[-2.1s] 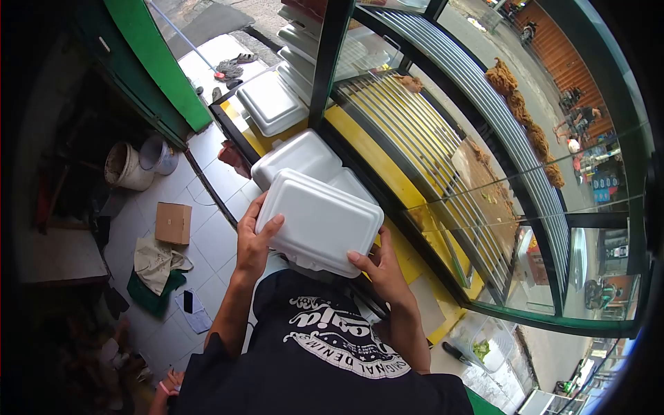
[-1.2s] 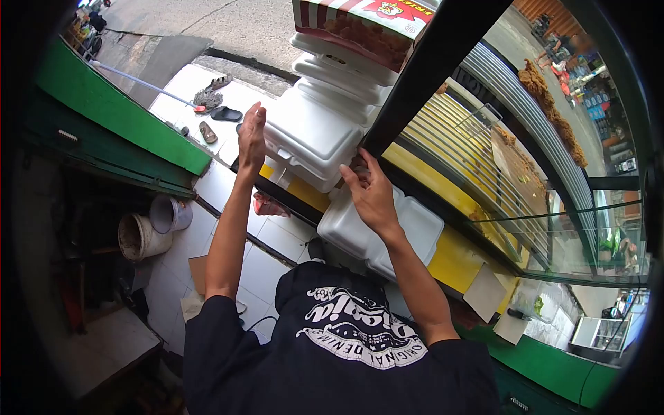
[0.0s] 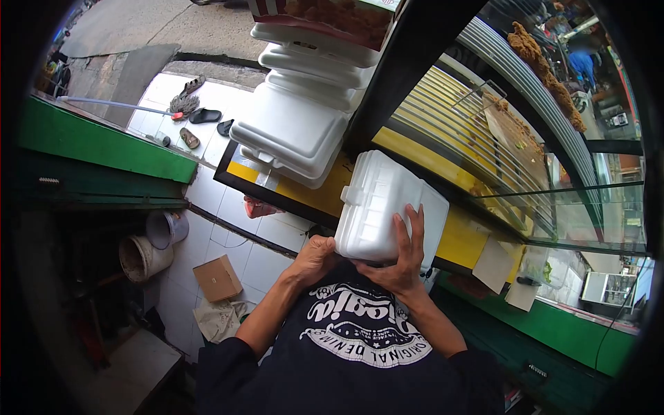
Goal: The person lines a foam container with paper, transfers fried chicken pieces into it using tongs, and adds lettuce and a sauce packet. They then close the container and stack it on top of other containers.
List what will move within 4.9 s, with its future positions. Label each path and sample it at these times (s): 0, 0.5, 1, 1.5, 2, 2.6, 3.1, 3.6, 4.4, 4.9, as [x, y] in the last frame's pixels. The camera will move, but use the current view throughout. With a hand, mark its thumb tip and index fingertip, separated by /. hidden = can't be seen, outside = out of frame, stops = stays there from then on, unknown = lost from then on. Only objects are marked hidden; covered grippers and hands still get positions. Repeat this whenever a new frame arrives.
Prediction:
white foam clamshell container: [392, 211] [402, 214] [408, 217] [405, 219] [437, 218] [485, 252] [475, 249] [462, 245] [477, 252] [477, 252]
brown paper liner sheet: [494, 266] [494, 266] [494, 266] [494, 266] [494, 266] [494, 266] [494, 266] [503, 264] [482, 256] [478, 248]
left hand: [329, 239]/[350, 245] [345, 245]/[360, 250] [354, 250]/[355, 221] [360, 254]/[354, 219] [346, 240]/[334, 206] [343, 231]/[322, 209] [466, 294]/[487, 265] [453, 280]/[465, 276] [485, 257]/[482, 226] [485, 272]/[492, 238]
right hand: [357, 259]/[396, 217] [361, 267]/[402, 225] [367, 268]/[410, 230] [366, 272]/[404, 234] [421, 262]/[455, 237] [489, 282]/[496, 276] [494, 280]/[497, 275] [505, 283]/[509, 273] [502, 255]/[503, 257] [497, 250]/[498, 251]

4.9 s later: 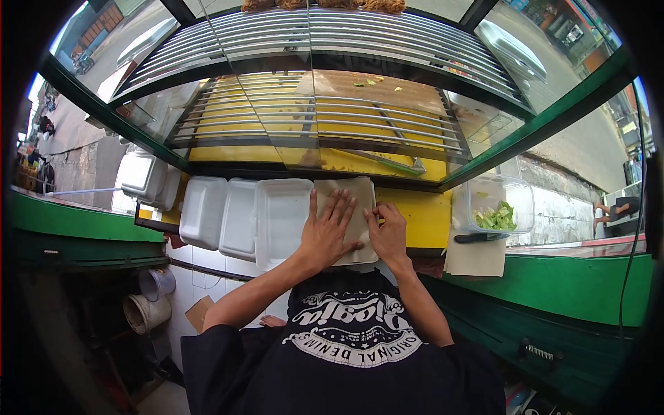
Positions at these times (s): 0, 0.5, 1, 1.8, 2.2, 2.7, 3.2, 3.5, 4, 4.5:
white foam clamshell container: [313, 223] [313, 223] [313, 223] [313, 223] [316, 221] [294, 232] [256, 233] [249, 231] [250, 227] [253, 226]
brown paper liner sheet: [347, 218] [347, 215] [346, 218] [345, 213] [346, 221] [325, 230] [290, 228] [283, 224] [285, 222] [293, 239]
sliding glass door panel: [410, 83] [410, 83] [410, 83] [410, 83] [410, 83] [410, 83] [410, 83] [409, 80] [325, 76] [223, 84]
left hand: [363, 244]/[354, 199] [361, 241]/[352, 202] [346, 245]/[343, 206] [335, 234]/[339, 213] [315, 262]/[313, 246] [316, 275]/[314, 268] [274, 266]/[278, 259] [270, 264]/[274, 250] [270, 266]/[278, 251] [274, 265]/[283, 246]
right hand: [369, 212]/[375, 213] [368, 212]/[372, 205] [356, 243]/[353, 202] [360, 251]/[347, 209] [375, 216]/[386, 191] [355, 241]/[356, 221] [478, 160]/[510, 142] [474, 151]/[496, 128] [341, 152]/[370, 102] [261, 161]/[271, 103]

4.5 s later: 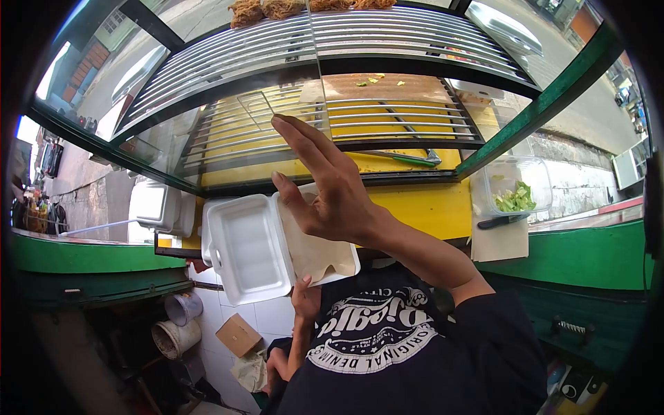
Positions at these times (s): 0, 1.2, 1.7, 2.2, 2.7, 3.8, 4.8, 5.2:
white foam clamshell container: [278, 242] [301, 233] [298, 233] [307, 237] [321, 228] [319, 228] [321, 230] [324, 225]
brown paper liner sheet: [320, 249] [339, 225] [336, 227] [343, 230] [359, 224] stops
metal tongs with green handle: [399, 158] [429, 200] [376, 87] [396, 130] [418, 191] [398, 78] [409, 102] [427, 201]
curved fried chicken piece: hidden hidden hidden hidden [365, 175] [352, 206] [356, 207] [358, 203]
fried chicken piece: hidden hidden hidden hidden hidden hidden [357, 78] [342, 199]
left hand: [305, 278]/[311, 257] [311, 257]/[327, 241] [308, 261]/[323, 245] [317, 264]/[330, 249] [334, 254]/[345, 243] stops
right hand: [284, 179]/[286, 118] [465, 227]/[470, 207] [386, 97]/[401, 85] [382, 61]/[385, 50] [467, 217]/[467, 191] [404, 87]/[412, 73] [442, 133]/[451, 113] [487, 233]/[485, 195]

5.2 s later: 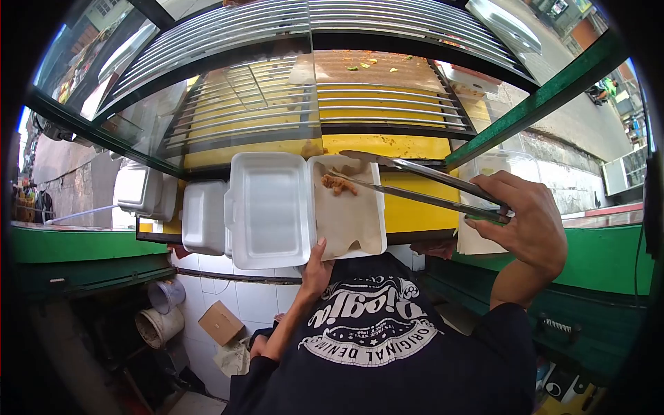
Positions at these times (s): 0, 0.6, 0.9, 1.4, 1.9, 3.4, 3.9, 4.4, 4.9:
metal tongs with green handle: [420, 188] [369, 84] [353, 56] [412, 200] [409, 67] hidden [425, 72] [425, 204] [413, 69]
fried chicken piece: [331, 182] [339, 215] [338, 213] [344, 208] [344, 210] [350, 210] [353, 208] [353, 208] [350, 215]
fried chicken piece: hidden hidden hidden [330, 174] [336, 190] [343, 191] [345, 190] [345, 189] [345, 194]
fried chicken piece: hidden hidden hidden hidden hidden hidden hidden [353, 176] [350, 203]
left hand: [318, 239]/[330, 226] [312, 247]/[324, 234] [314, 245]/[326, 232] [318, 239]/[333, 226] [316, 239]/[330, 227] [322, 240]/[337, 230] stops
right hand: [482, 223]/[481, 184] [342, 42]/[346, 23] [355, 54]/[364, 40] [457, 230]/[465, 206] [426, 84]/[436, 77] [422, 71]/[422, 61] [436, 88]/[447, 84] [469, 238]/[474, 206] [425, 84]/[438, 72]

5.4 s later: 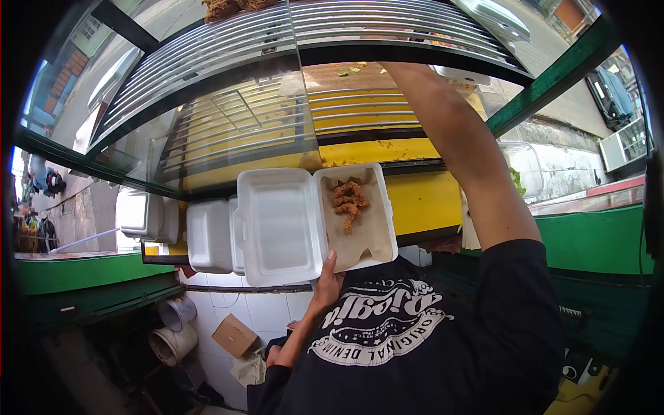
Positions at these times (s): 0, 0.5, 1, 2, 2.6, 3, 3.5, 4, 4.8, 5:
white foam clamshell container: [316, 223] [317, 222] [317, 221] [309, 223] [310, 223] [306, 227] [311, 224] [304, 232] [311, 225] [308, 229]
metal tongs with green handle: [413, 70] [422, 71] [426, 199] hidden hidden hidden hidden hidden hidden hidden
right hand: [354, 35]/[366, 21] [421, 78]/[433, 74] [475, 225]/[479, 195] unknown

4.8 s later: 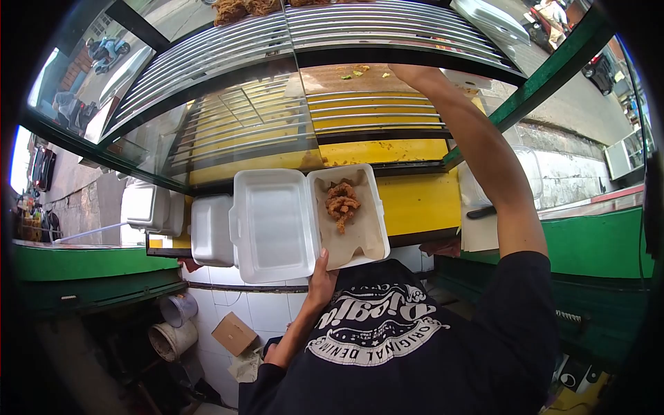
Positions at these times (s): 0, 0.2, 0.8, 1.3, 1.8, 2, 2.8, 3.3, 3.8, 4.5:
white foam clamshell container: [310, 222] [307, 226] [310, 220] [310, 220] [298, 236] [295, 247] [295, 242] [335, 223] [360, 225] [385, 221]
brown paper liner sheet: [349, 217] [345, 219] [347, 214] [347, 213] [332, 238] [329, 245] [334, 241] [372, 224] [397, 225] [418, 219]
metal tongs with green handle: hidden hidden [417, 103] [423, 197] [289, 179] [166, 186] [213, 180] [379, 128] [483, 226] [518, 128]
sliding glass door panel: [210, 100] [210, 100] [210, 100] [210, 100] [210, 100] [207, 103] [283, 91] [397, 81] [393, 85] [393, 85]
fried chicken piece: [342, 223] [338, 226] [339, 221] [341, 218] [337, 243] [335, 258] [337, 257] [375, 241] [393, 238] [410, 221]
small fried chicken piece: hidden hidden [352, 76] [342, 183] hidden hidden hidden hidden hidden hidden
left hand: [321, 248]/[334, 236] [320, 252]/[333, 239] [321, 246]/[334, 234] [321, 247]/[334, 230] [302, 264]/[317, 247] [295, 274]/[312, 259] [298, 273]/[314, 256] [346, 272]/[357, 250] [385, 274]/[384, 276] [404, 270]/[407, 264]
right hand: [388, 58]/[398, 43] [388, 58]/[397, 41] [453, 134]/[461, 111] [464, 228]/[468, 198] [371, 197]/[360, 142] [218, 170]/[196, 125] [271, 161]/[257, 118] [440, 140]/[442, 100] [520, 233]/[518, 218] [538, 143]/[546, 131]

